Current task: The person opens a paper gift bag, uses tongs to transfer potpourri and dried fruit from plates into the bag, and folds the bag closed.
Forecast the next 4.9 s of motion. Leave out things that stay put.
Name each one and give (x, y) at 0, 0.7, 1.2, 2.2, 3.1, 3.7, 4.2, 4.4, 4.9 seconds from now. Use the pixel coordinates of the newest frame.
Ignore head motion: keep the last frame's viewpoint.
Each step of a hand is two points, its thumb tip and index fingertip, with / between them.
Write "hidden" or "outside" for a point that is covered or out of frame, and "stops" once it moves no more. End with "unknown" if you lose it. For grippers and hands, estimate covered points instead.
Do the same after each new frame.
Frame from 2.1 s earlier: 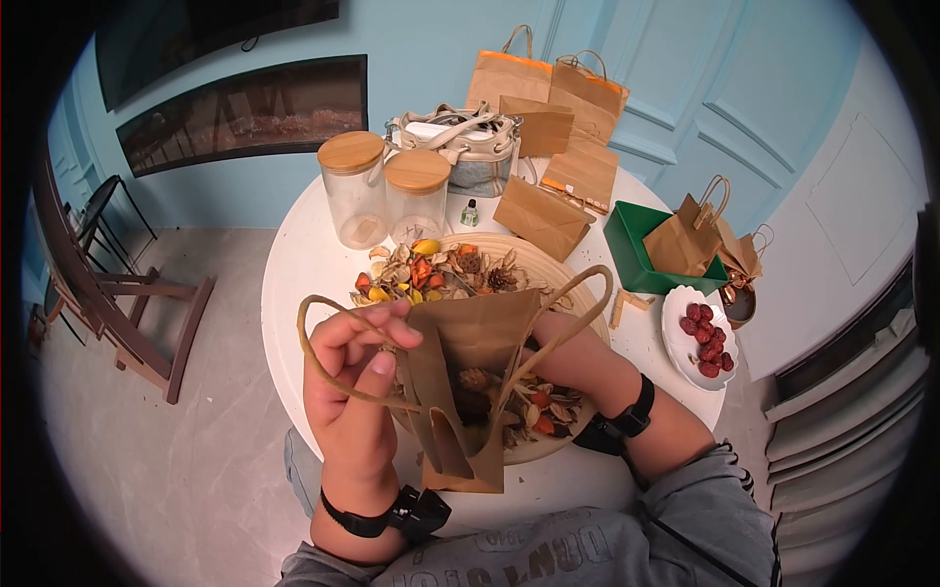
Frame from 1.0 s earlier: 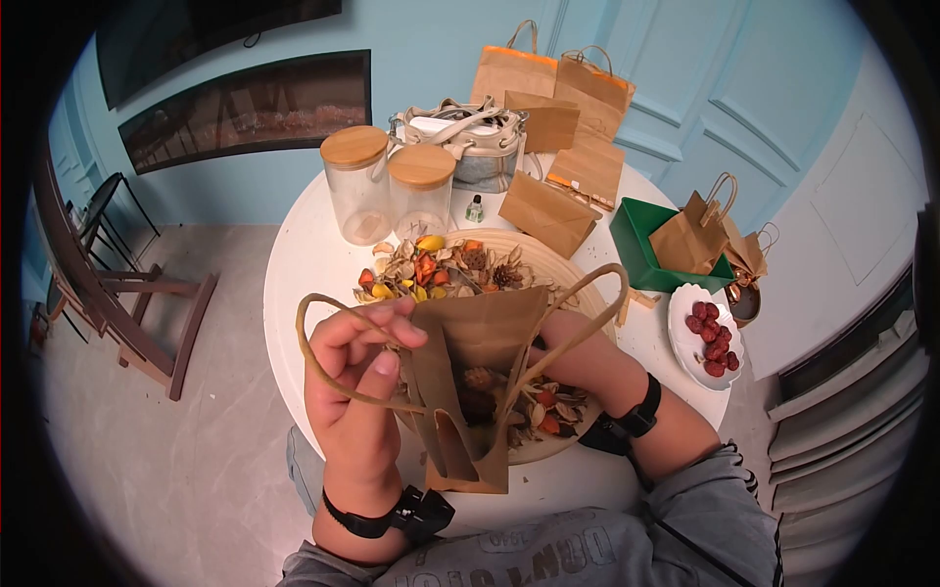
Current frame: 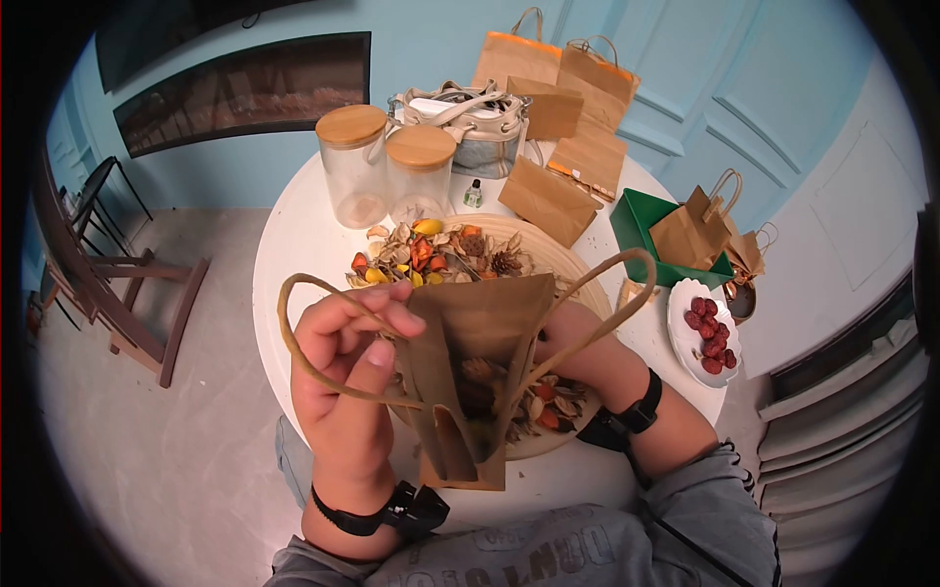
right hand: (508, 340)/(524, 321) (509, 339)/(515, 314) (507, 336)/(504, 309) (508, 336)/(506, 311) unknown

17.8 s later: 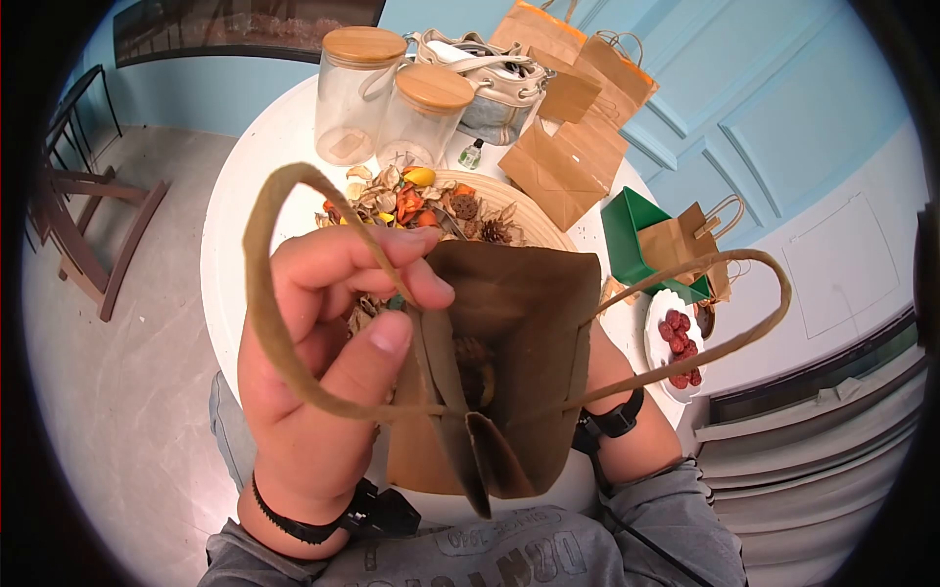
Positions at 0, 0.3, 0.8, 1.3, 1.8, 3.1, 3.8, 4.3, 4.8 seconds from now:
open brown paper gift bag: (496, 367) (497, 367) (497, 367) (498, 367) (496, 366) (511, 366) (516, 359) stops
right hand: (485, 249)/(475, 224) (489, 255)/(479, 233) (494, 268)/(486, 248) (503, 278)/(495, 258) (509, 288)/(501, 271) (514, 318)/(510, 302) (544, 307)/(560, 301) (530, 308)/(543, 300) (524, 308)/(539, 303)

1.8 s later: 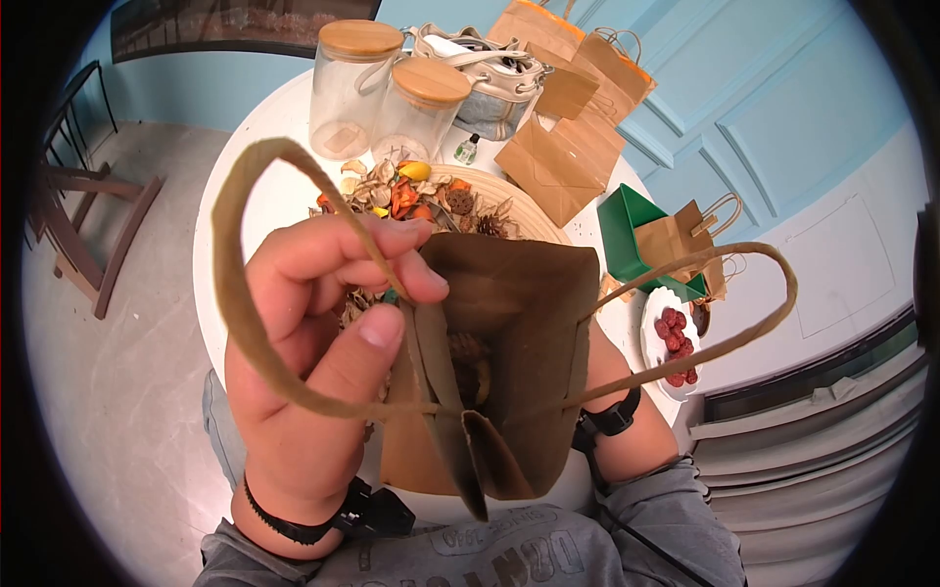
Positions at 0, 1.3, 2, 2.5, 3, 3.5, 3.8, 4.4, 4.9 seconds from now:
open brown paper gift bag: (493, 364) (509, 364) (515, 357) stops
metal tongs: hidden hidden (499, 232) hidden hidden hidden (557, 273) (555, 311) (544, 310)
right hand: (505, 285)/(496, 267) (510, 314)/(506, 299) (540, 303)/(556, 298) (526, 304)/(539, 296) (520, 304)/(535, 300) (531, 299)/(546, 301) (565, 288)/(578, 292) (552, 336)/(563, 318) (537, 322)/(556, 310)

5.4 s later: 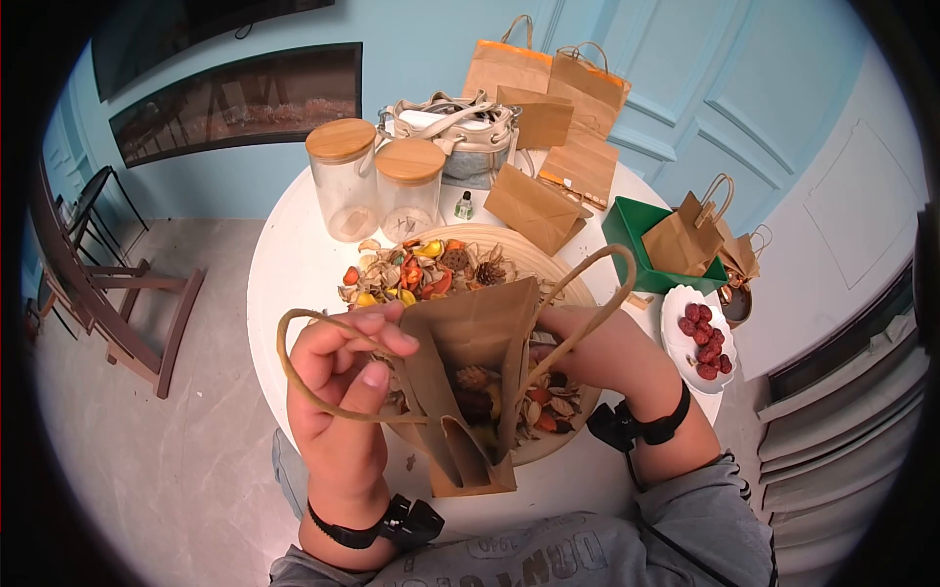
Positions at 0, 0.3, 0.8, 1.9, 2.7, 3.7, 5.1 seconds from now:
open brown paper gift bag: (467, 381) (466, 381) (467, 380) (463, 390) (464, 390) (468, 401) hidden
metal tongs: (540, 336) (541, 337) (544, 333) (568, 274) (582, 287) (579, 319) (581, 308)
pale yellow dried potpourri piece: hidden hidden hidden (523, 246) (531, 267) (523, 309) hidden
right hand: (535, 351)/(543, 328) (539, 349)/(546, 331) (543, 348)/(547, 326) (594, 329)/(605, 289) (604, 352)/(623, 305) (608, 384)/(626, 326) (612, 376)/(625, 315)

